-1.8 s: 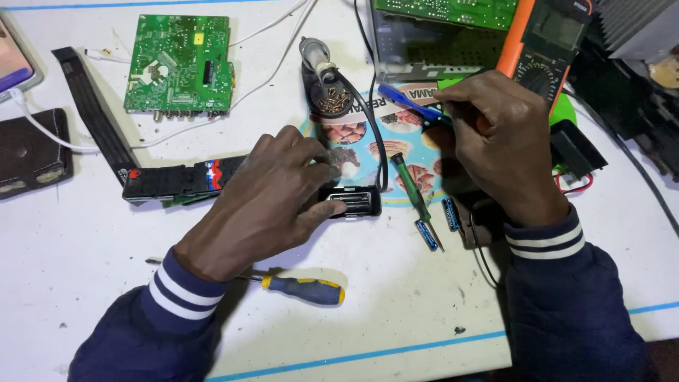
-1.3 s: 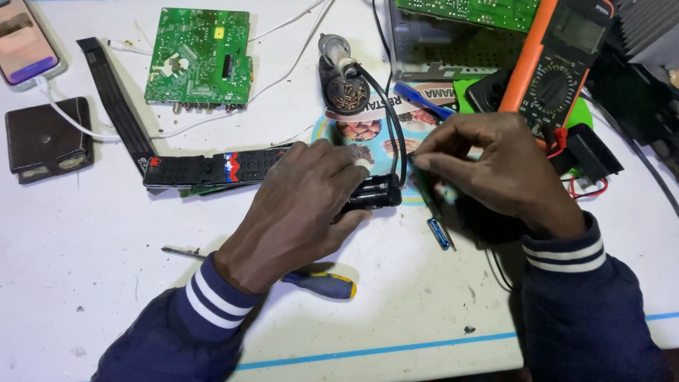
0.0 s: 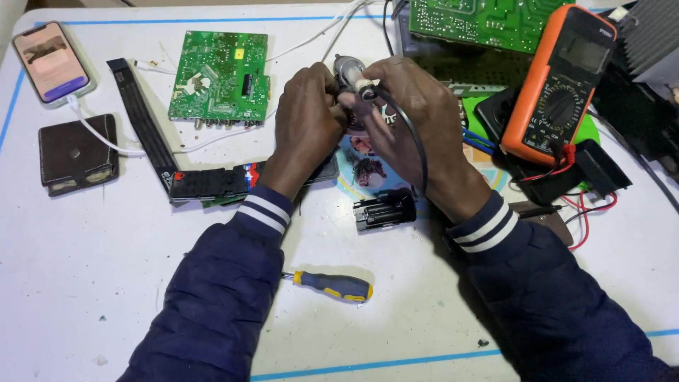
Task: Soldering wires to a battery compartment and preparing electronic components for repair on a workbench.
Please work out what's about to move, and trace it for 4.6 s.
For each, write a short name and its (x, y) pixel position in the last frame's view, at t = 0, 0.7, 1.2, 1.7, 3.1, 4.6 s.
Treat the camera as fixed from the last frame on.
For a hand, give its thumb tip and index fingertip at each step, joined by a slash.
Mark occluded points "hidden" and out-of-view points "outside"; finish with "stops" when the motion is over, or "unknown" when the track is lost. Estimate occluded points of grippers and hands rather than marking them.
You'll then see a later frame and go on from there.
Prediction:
soldering iron with translucent handle: (352, 76) (353, 74) (346, 76) (343, 76) (384, 87) (379, 95)
left hand: (336, 112)/(332, 101) (336, 102)/(349, 117) (334, 107)/(325, 122) (335, 105)/(327, 119) (354, 96)/(332, 110) (347, 89)/(328, 97)
right hand: (348, 94)/(368, 78) (358, 83)/(369, 84) (345, 85)/(354, 80) (360, 92)/(345, 90) (391, 105)/(409, 92) (391, 103)/(395, 110)

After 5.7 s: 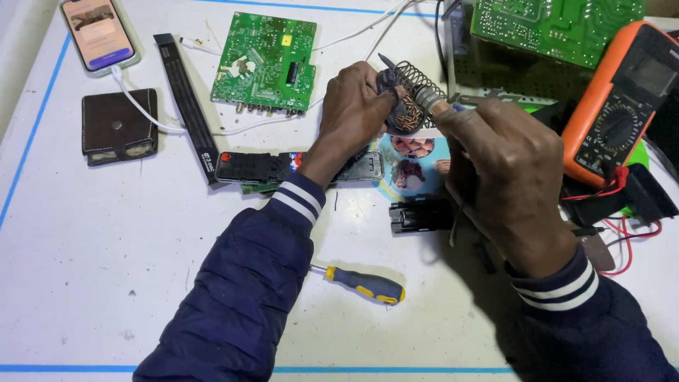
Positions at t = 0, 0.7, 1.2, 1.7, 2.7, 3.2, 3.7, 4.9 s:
soldering iron with translucent handle: (433, 103) (449, 101) (487, 116) (605, 78) (489, 115) (477, 100) (472, 116) (351, 57)
brown sandpaper piece: (594, 250) (594, 250) (594, 250) (594, 250) (594, 250) (594, 250) (594, 250) (564, 258)
left hand: (399, 89)/(377, 95) (399, 90)/(379, 96) (403, 89)/(381, 97) (395, 89)/(378, 87) (505, 181)/(464, 180) (444, 145)/(479, 156) (466, 189)/(471, 156) (348, 97)/(408, 67)
right hand: (428, 148)/(441, 112) (460, 109)/(472, 101) (527, 107)/(534, 129) (650, 77)/(644, 81) (497, 185)/(463, 130) (583, 296)/(586, 256) (588, 249)/(597, 239) (607, 312)/(579, 262)

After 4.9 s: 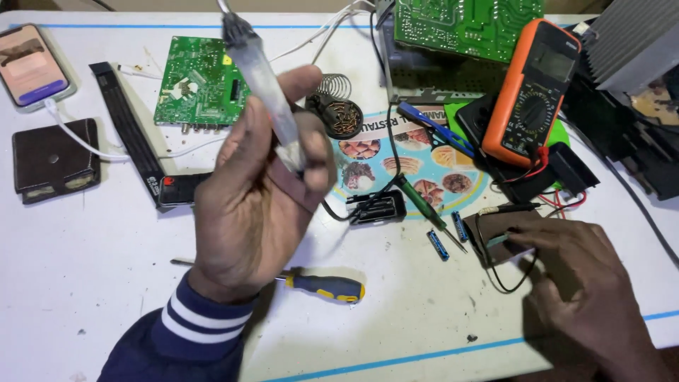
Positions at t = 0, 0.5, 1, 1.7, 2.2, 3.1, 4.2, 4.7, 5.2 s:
soldering iron with translucent handle: (257, 72) (442, 213) (439, 236) (422, 223) (414, 217) (419, 228) (398, 209) (428, 202) (593, 88)
brown sandpaper piece: (499, 236) (580, 212) (621, 171) (466, 169) (509, 180) (497, 131) (494, 129) (446, 144) (446, 144)
left hand: (257, 108)/(316, 77) (435, 224)/(464, 232) (441, 239)/(463, 246) (420, 216)/(440, 242) (411, 205)/(443, 230) (431, 231)/(413, 240) (390, 191)/(431, 226) (414, 238)/(432, 174) (376, 234)/(386, 234)
right hand: (546, 281)/(515, 238) (619, 206)/(600, 206) (591, 184)/(605, 159) (488, 183)/(476, 143) (521, 183)/(515, 137) (524, 155)/(505, 117) (515, 170)/(510, 91) (431, 226)/(416, 189) (617, 91)/(606, 79)

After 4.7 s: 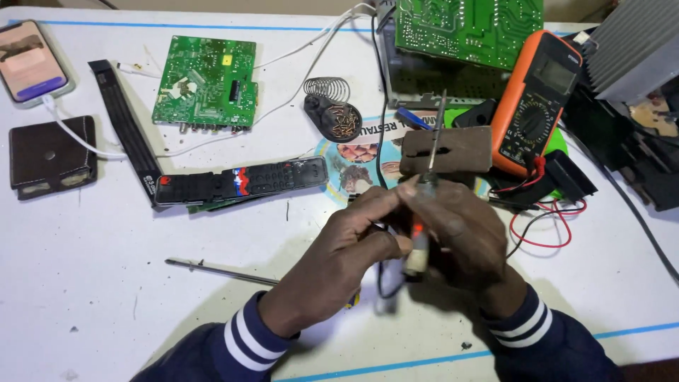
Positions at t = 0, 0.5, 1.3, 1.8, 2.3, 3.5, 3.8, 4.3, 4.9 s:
soldering iron with translucent handle: (423, 207) (591, 97) (569, 115) (557, 125) (548, 126) (455, 189) (439, 190) (467, 161) (449, 169)
black plastic battery compartment: (386, 205) (386, 205) (375, 212) (373, 218) stops
short thin silver wire: hidden hidden hidden hidden hidden (410, 205) (404, 200) (389, 261) (390, 266)
left hand: (408, 243)/(428, 179) (371, 237)/(380, 237) (378, 252)/(373, 257) (189, 110)/(150, 63) (195, 110)/(184, 82) (401, 206)/(392, 185) (402, 209)/(393, 191) (377, 266)/(379, 268) (353, 269)/(373, 263)
right hand: (425, 231)/(411, 193) (615, 100)/(604, 89) (582, 135)/(562, 121) (541, 133)/(575, 132) (530, 138)/(571, 135) (424, 198)/(427, 184) (415, 198)/(424, 202) (443, 160)/(457, 179) (427, 172)/(445, 186)

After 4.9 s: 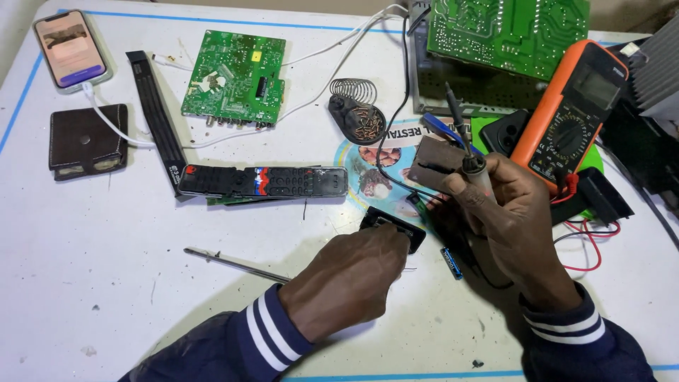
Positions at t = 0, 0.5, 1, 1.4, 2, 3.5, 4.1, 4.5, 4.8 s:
soldering iron with translucent handle: (478, 177) (481, 175) (481, 172) (488, 171) (489, 170) (516, 181) (518, 184) (521, 185) (528, 181)
black plastic battery compartment: (395, 227) (396, 221) (407, 233) stops
short thin silver wire: (408, 270) (408, 270) (408, 270) (404, 253) hidden (425, 206) (421, 204) (424, 205) (426, 208)
left hand: (369, 271)/(390, 267) (367, 273)/(388, 277) (366, 279)/(385, 273) (372, 277)/(374, 288) (393, 269)/(386, 283) (413, 214)/(420, 211) (407, 210)/(408, 210) (415, 216)/(409, 215) (418, 215)/(413, 217)
right hand: (455, 178)/(473, 195) (457, 177)/(477, 193) (457, 174)/(474, 191) (461, 172)/(480, 190) (463, 170)/(487, 194) (440, 206)/(495, 210) (437, 209)/(493, 215) (439, 208)/(492, 216) (439, 208)/(498, 214)

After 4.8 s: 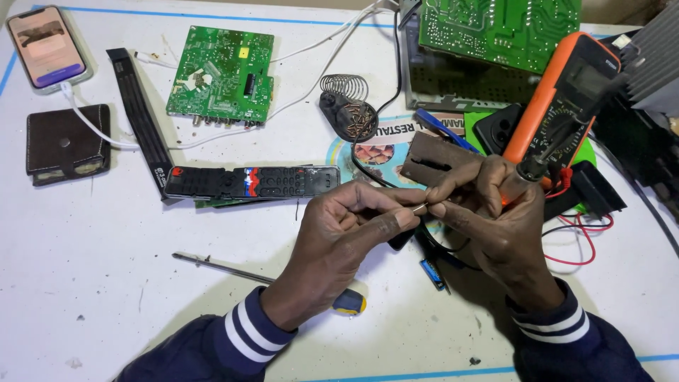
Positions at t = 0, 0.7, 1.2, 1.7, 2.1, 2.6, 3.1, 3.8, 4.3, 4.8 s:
soldering iron with translucent handle: (522, 178) (515, 178) (514, 172) (457, 172) (425, 168) (444, 161) (488, 176) (485, 167) (494, 169) (495, 171)
short thin silver wire: (419, 208) (421, 211) (407, 198) (377, 176) (371, 179) (387, 189) (404, 199) stops
left hand: (411, 216)/(406, 219) (410, 217)/(408, 219) (401, 206)/(397, 209) (371, 188)/(369, 185) (366, 187)/(364, 185) (374, 198)/(380, 196) (398, 207)/(393, 210) (400, 206)/(393, 212) (404, 206)/(399, 215) (406, 208)/(402, 217)
right hand: (433, 208)/(492, 212) (431, 209)/(491, 205) (439, 193)/(495, 202) (426, 180)/(414, 179) (407, 174)/(400, 171) (426, 176)/(415, 173) (414, 190)/(464, 203) (410, 199)/(465, 202) (414, 194)/(473, 209) (414, 198)/(472, 205)

